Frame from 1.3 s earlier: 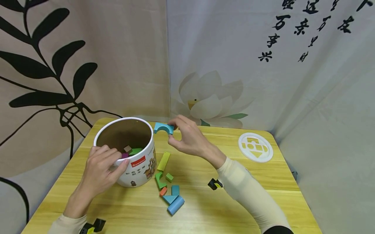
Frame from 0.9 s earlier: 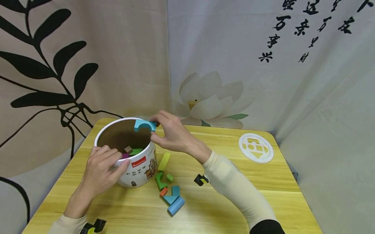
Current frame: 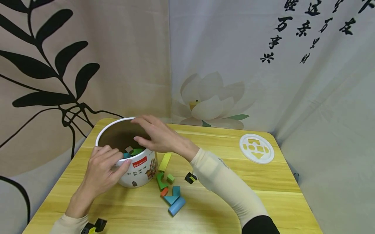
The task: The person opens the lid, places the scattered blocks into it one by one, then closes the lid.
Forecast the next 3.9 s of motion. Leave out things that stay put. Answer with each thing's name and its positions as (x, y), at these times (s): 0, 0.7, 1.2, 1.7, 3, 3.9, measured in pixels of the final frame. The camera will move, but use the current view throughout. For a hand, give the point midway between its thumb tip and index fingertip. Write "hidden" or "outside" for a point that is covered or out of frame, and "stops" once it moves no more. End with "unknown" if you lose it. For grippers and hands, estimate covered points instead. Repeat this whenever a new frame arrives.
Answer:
small light green half-round block: (171, 178) (171, 178) (171, 178) (171, 178) (170, 176) (173, 170)
right hand: (131, 130) (134, 136) (154, 146) (166, 162) (166, 177) (169, 170)

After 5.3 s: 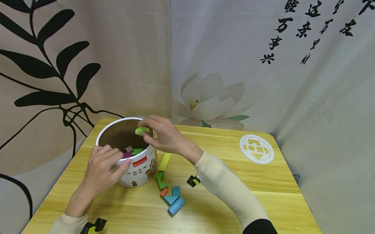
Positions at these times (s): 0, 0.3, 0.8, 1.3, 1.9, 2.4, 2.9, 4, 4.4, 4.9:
small light green half-round block: (142, 131) (133, 130) (129, 131) hidden hidden hidden hidden hidden hidden hidden
right hand: (138, 131) (129, 130) (124, 131) (123, 133) (128, 136) (156, 143) (163, 165) (160, 178) (162, 177) (164, 177)

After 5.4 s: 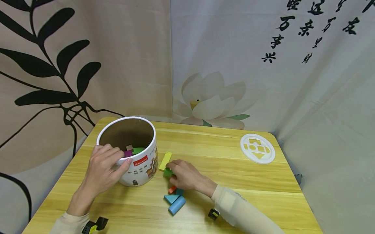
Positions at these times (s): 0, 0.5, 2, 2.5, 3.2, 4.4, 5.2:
green arch block: (169, 172) (174, 157) (136, 123) hidden hidden hidden hidden
right hand: (167, 173) (171, 157) (133, 122) (126, 129) (128, 132) (168, 160) (166, 186)

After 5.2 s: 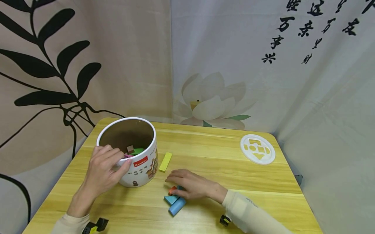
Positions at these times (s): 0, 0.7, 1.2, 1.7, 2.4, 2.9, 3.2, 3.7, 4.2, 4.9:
small orange block: (172, 190) (172, 190) (174, 185) (176, 167) (169, 138) (148, 128) (137, 128) (130, 139) hidden hidden
right hand: (166, 186) (168, 192) (169, 187) (172, 169) (164, 140) (144, 129) (133, 129) (127, 131) (128, 134) (147, 143)

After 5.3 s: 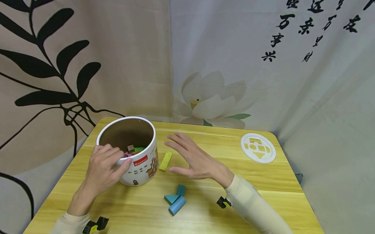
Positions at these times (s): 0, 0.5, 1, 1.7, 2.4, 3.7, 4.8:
blue cylinder block: (178, 205) (178, 205) (178, 205) (178, 207) (178, 208) (172, 154) (133, 129)
right hand: (165, 157) (171, 187) (175, 201) (177, 205) (178, 207) (172, 156) (133, 130)

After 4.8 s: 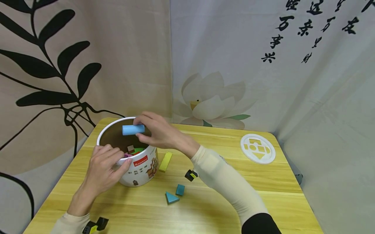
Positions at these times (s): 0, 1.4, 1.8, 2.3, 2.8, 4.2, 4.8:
blue cylinder block: (134, 129) (136, 151) stops
right hand: (134, 130) (121, 132) (127, 133) (146, 146) (164, 167) (165, 203) (165, 200)

